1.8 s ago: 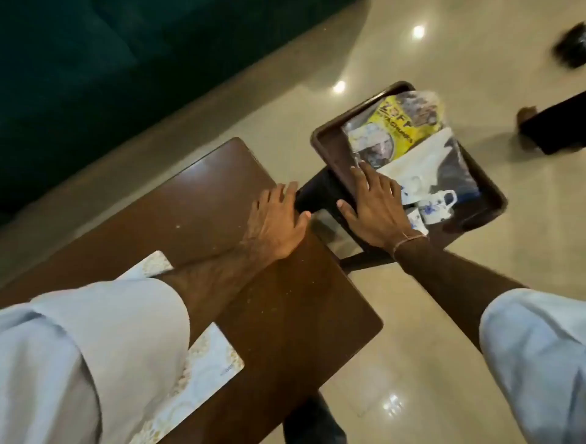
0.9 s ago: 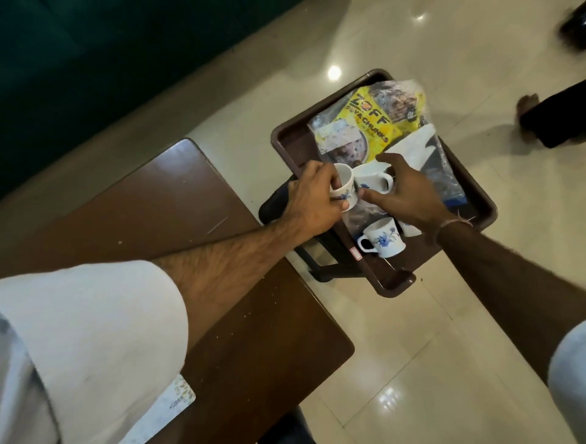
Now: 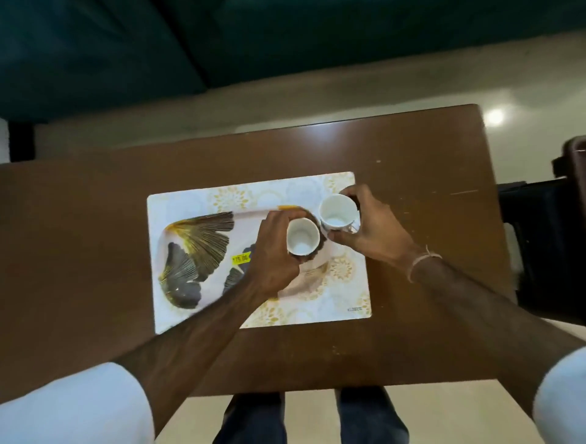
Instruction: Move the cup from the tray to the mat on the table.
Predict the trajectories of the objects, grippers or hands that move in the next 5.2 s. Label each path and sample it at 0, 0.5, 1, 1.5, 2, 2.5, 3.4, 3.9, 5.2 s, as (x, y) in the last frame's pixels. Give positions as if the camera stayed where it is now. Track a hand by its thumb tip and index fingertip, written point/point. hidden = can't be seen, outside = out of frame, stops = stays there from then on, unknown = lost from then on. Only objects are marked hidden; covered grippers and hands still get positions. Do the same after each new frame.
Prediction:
white cup with blue flowers: (302, 237) (226, 280) (209, 277) stops
white cup with blue flowers: (338, 213) (233, 231) (198, 238) (199, 246) (206, 245) stops
white cup with blue flowers: hidden hidden hidden hidden hidden hidden outside outside (278, 267)
white cup with blue flowers: hidden hidden hidden hidden hidden hidden outside outside (299, 231)
left hand: (306, 257)/(303, 218) (236, 299)/(225, 262) (227, 290)/(189, 253) (230, 294)/(186, 255) (209, 266)/(194, 240) (367, 224)/(363, 189) outside outside (300, 261)/(260, 258)
right hand: (326, 235)/(341, 200) (217, 234)/(254, 214) (180, 229)/(228, 213) (180, 221)/(229, 213) (228, 218)/(246, 213) (388, 212)/(402, 186) outside outside (287, 259)/(295, 214)

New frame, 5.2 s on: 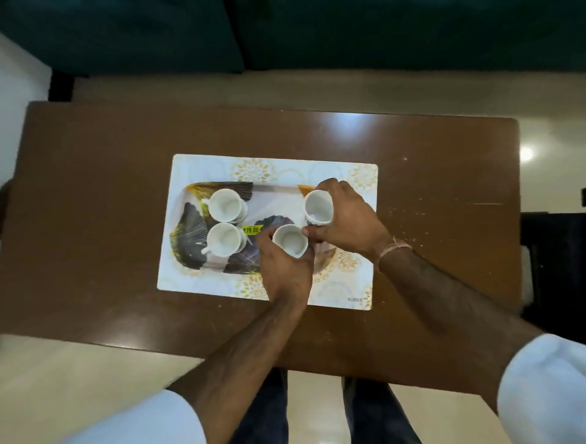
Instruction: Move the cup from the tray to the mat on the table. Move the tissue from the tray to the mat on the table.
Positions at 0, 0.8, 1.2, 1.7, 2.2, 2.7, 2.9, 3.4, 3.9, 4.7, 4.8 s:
white cup with blue flowers: (290, 242) (260, 250) (256, 242) stops
white cup with blue flowers: (319, 208) (258, 211) stops
folded white tissues: outside outside outside outside outside outside outside outside outside (514, 286) (477, 275)
left hand: (313, 239)/(275, 229) (246, 254)/(214, 237) (226, 233)/(232, 222) (280, 223)/(280, 197) (495, 250)/(496, 229) outside outside outside outside (578, 268)/(559, 259) (523, 255)/(512, 249)
right hand: (302, 232)/(317, 192) (249, 229)/(255, 189) (264, 240)/(264, 224) (285, 217)/(301, 192) (509, 239)/(520, 224) outside outside outside outside outside/(579, 268) (554, 260)/(536, 253)

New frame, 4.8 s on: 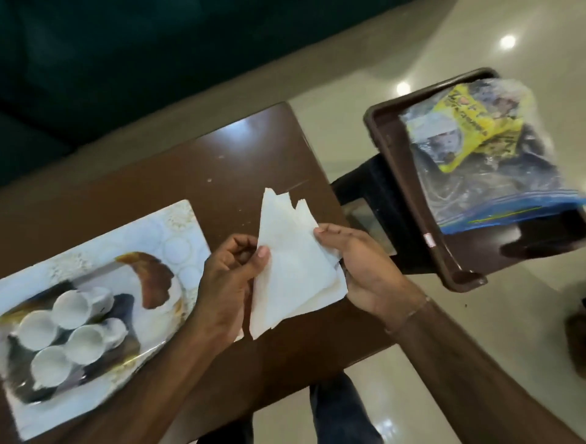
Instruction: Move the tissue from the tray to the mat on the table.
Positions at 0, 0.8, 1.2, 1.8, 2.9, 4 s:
folded white tissues: (293, 264) (135, 319) (130, 326) (142, 349) (170, 335) (153, 327)
left hand: (268, 249)/(268, 244) (66, 327)/(59, 318) (68, 325)/(71, 329) (81, 339)/(61, 347) (117, 342)/(134, 329) (142, 364)/(131, 360)
right hand: (315, 231)/(303, 230) (121, 297)/(109, 299) (115, 307)/(103, 310) (126, 303)/(117, 308) (138, 318)/(141, 313) (148, 316)/(152, 292)

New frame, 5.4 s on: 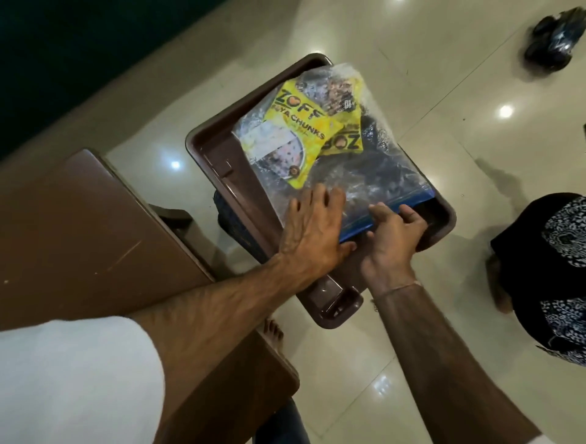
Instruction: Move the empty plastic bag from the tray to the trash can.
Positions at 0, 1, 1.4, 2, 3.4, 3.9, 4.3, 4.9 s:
clear zip bag with blue seal: (331, 156) (327, 156) (307, 166) (281, 178) outside hidden hidden hidden
yellow Zoff soya chunks packet: (288, 136) (288, 136) (293, 157) (300, 193) outside hidden hidden hidden
yellow Zoff soya chunks packet: (338, 114) (338, 114) (334, 134) (329, 167) outside hidden hidden hidden
left hand: (352, 245)/(339, 201) (325, 206)/(316, 213) unknown
right hand: (371, 210)/(395, 207) (366, 211)/(369, 205) unknown

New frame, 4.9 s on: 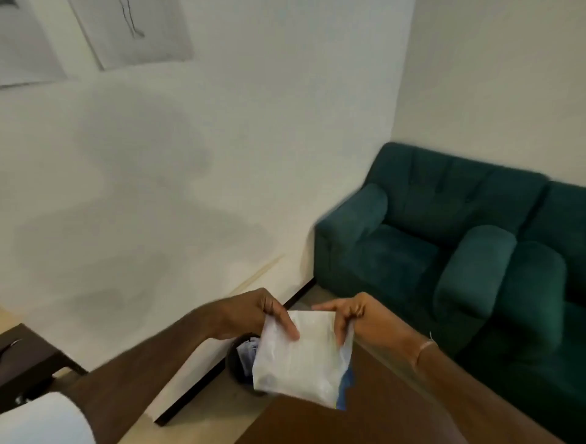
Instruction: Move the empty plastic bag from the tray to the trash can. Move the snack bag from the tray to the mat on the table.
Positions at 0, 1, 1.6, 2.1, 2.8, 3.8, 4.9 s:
clear zip bag with blue seal: (304, 357) (257, 370) (255, 358) (256, 371) (256, 371) hidden hidden
left hand: (267, 333)/(295, 334) (251, 400)/(250, 395) (261, 380)/(263, 379) (278, 310)/(279, 298) (403, 220)/(398, 186) outside unknown
right hand: (354, 332)/(336, 342) (256, 381)/(262, 370) (255, 364)/(259, 355) (281, 314)/(290, 299) (462, 223)/(479, 192) outside unknown

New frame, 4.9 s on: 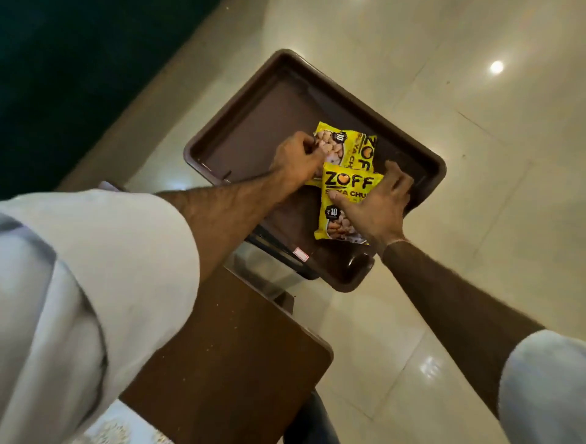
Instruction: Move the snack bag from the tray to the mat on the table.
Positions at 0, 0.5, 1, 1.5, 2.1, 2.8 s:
yellow Zoff soya chunks packet: (348, 205) (356, 211) (224, 240) outside outside outside
yellow Zoff soya chunks packet: (344, 151) (303, 151) (101, 235) outside outside outside
left hand: (325, 149)/(313, 145) (306, 155)/(295, 149) (111, 245)/(93, 239) outside outside outside
right hand: (330, 193)/(384, 165) (346, 200)/(387, 175) (203, 232)/(216, 212) outside/(1, 429) outside outside

